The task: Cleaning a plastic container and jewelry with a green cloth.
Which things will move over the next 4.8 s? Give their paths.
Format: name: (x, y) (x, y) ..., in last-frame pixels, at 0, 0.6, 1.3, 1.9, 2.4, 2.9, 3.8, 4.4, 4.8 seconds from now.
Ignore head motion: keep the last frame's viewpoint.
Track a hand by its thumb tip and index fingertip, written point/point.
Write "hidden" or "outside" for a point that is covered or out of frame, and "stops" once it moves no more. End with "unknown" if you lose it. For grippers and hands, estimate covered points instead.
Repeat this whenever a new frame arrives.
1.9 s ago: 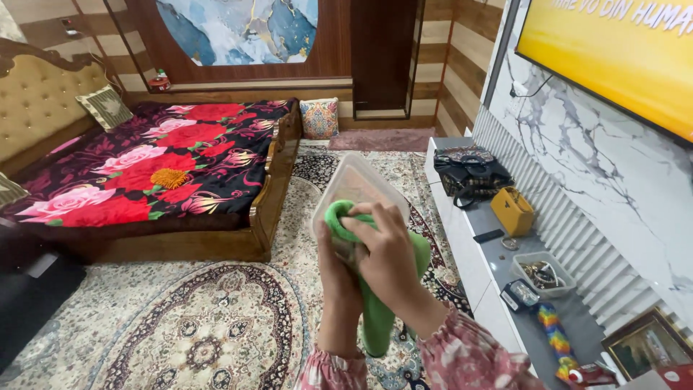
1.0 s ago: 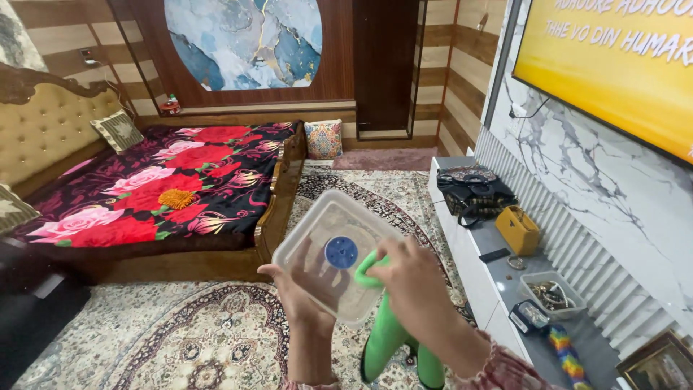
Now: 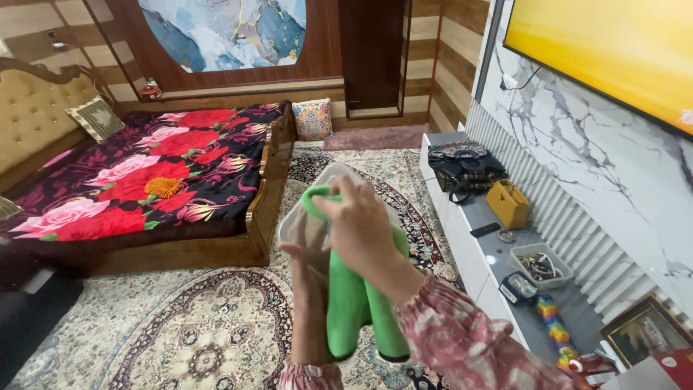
clear plastic lid with blue vent: (328, 218) (305, 232) (326, 224) (288, 237) (342, 220) (292, 235) (326, 219) (348, 207) (311, 213)
green cloth: (355, 280) (355, 312) (331, 305) (335, 279) (361, 271) (343, 306) (415, 270) (361, 285) (353, 306)
left hand: (278, 242)/(311, 208) (238, 265)/(263, 215) (257, 258)/(288, 215) (230, 272)/(257, 223) (278, 246)/(306, 217) (234, 259)/(260, 219) (295, 235)/(302, 228) (317, 229)/(318, 212) (276, 239)/(276, 219)
right hand: (335, 214)/(320, 200) (353, 243)/(356, 235) (293, 243)/(287, 223) (330, 243)/(316, 234) (301, 231)/(301, 217) (330, 261)/(314, 243) (389, 220)/(386, 201) (342, 245)/(339, 218) (334, 259)/(325, 246)

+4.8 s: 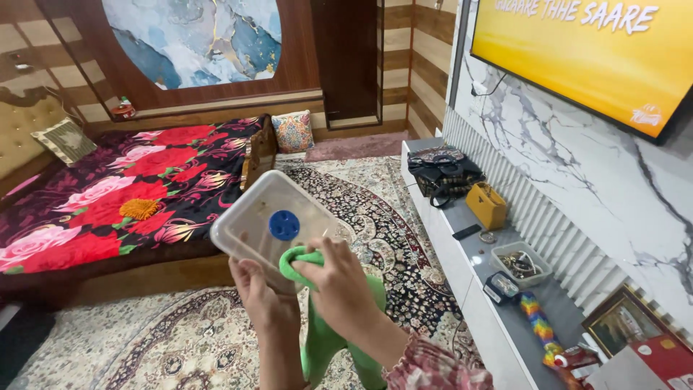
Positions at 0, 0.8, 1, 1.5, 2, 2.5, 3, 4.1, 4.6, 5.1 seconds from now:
clear plastic lid with blue vent: (283, 227) (315, 228) (295, 229) (312, 233) (298, 228) (321, 230) (266, 221) (284, 230) (311, 256) (268, 230)
green cloth: (330, 320) (338, 292) (357, 273) (355, 262) (347, 264) (336, 282) (340, 301) (332, 285) (341, 263) (310, 269)
left hand: (247, 257)/(248, 235) (275, 251)/(286, 235) (253, 255)/(269, 237) (274, 253)/(289, 235) (253, 251)/(267, 234) (281, 244)/(294, 234) (216, 251)/(231, 233) (236, 256)/(251, 242) (272, 258)/(290, 248) (217, 256)/(248, 228)
right hand: (309, 272)/(298, 260) (310, 243)/(307, 224) (337, 235)/(331, 215) (346, 204)/(339, 183) (336, 220)/(328, 201) (311, 227)/(306, 211) (335, 240)/(320, 224) (291, 288)/(278, 262) (294, 194)/(304, 174) (272, 297)/(270, 257)

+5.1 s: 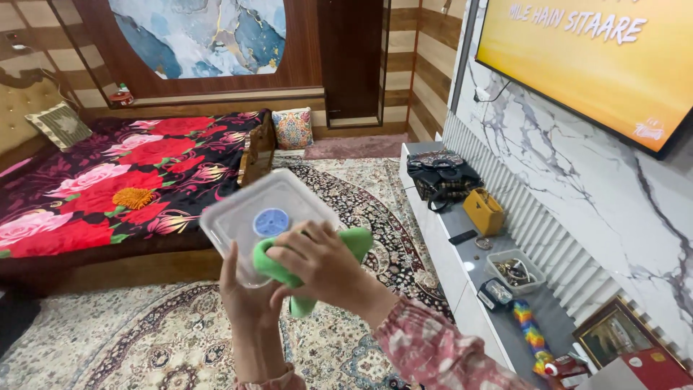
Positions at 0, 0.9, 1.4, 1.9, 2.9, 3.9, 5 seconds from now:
clear plastic lid with blue vent: (271, 225) (295, 224) (311, 227) (259, 226) (298, 231) (318, 244) (496, 272)
green cloth: (312, 265) (344, 281) (335, 303) (321, 323) (335, 280) (343, 278) (466, 372)
left hand: (220, 248)/(250, 222) (254, 248)/(271, 224) (272, 251)/(284, 235) (201, 259)/(228, 231) (260, 255)/(279, 241) (277, 256)/(298, 249) (428, 273)/(449, 265)
right hand: (273, 292)/(272, 252) (326, 206)/(329, 193) (277, 239)/(277, 223) (290, 258)/(280, 252) (280, 249)/(276, 212) (329, 232)/(318, 210) (460, 316)/(459, 286)

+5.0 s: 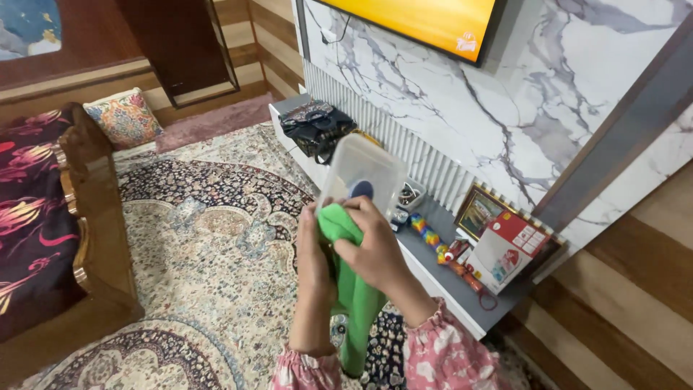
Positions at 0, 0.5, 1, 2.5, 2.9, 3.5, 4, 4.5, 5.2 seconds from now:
clear plastic lid with blue vent: (361, 192) (358, 226) (347, 255) (367, 213) (390, 234) (365, 227) (417, 251) (371, 248) (382, 254)
green cloth: (355, 284) (367, 314) (397, 329) (382, 286) (413, 281) (469, 276) (436, 297) (374, 295) (405, 285)
left hand: (303, 214)/(322, 200) (347, 258)/(336, 226) (328, 246)/(319, 223) (328, 219)/(359, 237) (349, 231)/(376, 258) (323, 234)/(358, 253) (388, 244)/(394, 285) (324, 244)/(353, 248) (341, 244)/(371, 263)
right hand: (338, 240)/(332, 215) (325, 298)/(339, 233) (393, 264)/(388, 222) (361, 240)/(371, 211) (409, 208)/(426, 182) (451, 233)/(472, 232) (411, 229)/(445, 224) (359, 296)/(363, 242) (399, 247)/(393, 210)

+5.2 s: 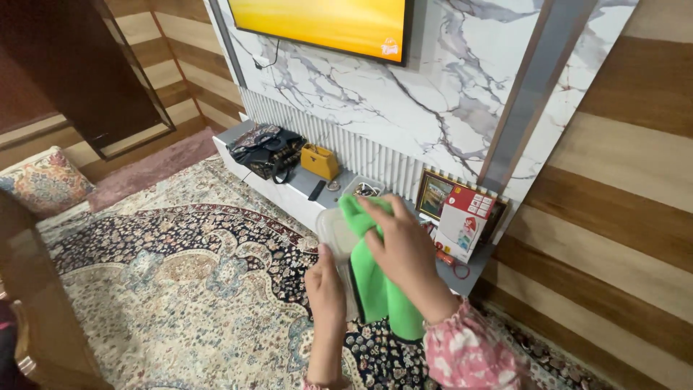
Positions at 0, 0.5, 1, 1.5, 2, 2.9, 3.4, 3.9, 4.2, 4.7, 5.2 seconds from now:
clear plastic lid with blue vent: (354, 251) (350, 238) (326, 237) (321, 227) (236, 232) outside (37, 297) (32, 345) outside outside (85, 372)
green cloth: (379, 271) (368, 276) (349, 281) (337, 286) (280, 302) (81, 339) (90, 379) (142, 298) (122, 369) (137, 346) (150, 323)
left hand: (315, 249)/(346, 262) (311, 251)/(338, 273) (284, 251)/(315, 272) (276, 253)/(308, 269) (192, 271)/(241, 271) outside outside/(18, 353) outside outside outside outside
right hand: (367, 239)/(356, 207) (360, 246)/(351, 214) (338, 254)/(324, 223) (327, 262)/(309, 227) (260, 287)/(231, 239) (59, 338)/outside (63, 363)/outside (105, 279)/(102, 229) (108, 382)/(24, 355) (126, 324)/(109, 276) (140, 303)/(131, 260)

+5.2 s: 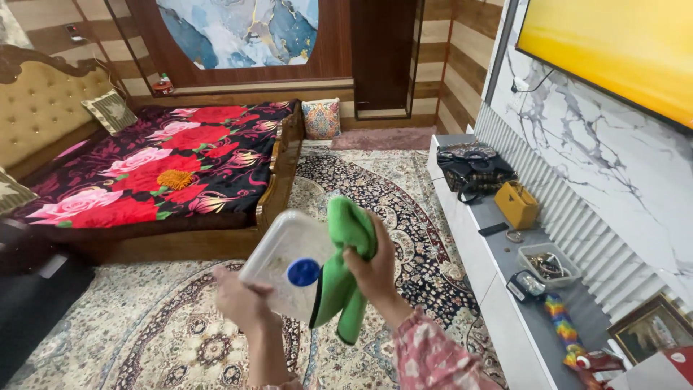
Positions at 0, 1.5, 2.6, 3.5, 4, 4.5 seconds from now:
clear plastic lid with blue vent: (296, 269) (321, 244) (417, 265) (635, 360) (645, 368) (627, 376)
green cloth: (344, 265) (335, 266) (492, 340) outside outside outside
left hand: (216, 270)/(247, 281) (278, 252)/(290, 225) (371, 256)/(381, 245) (601, 370)/(599, 364) (612, 383)/(613, 386) (595, 386)/(601, 385)
right hand: (347, 247)/(357, 214) (323, 276)/(314, 236) (485, 295)/(480, 260) outside outside outside

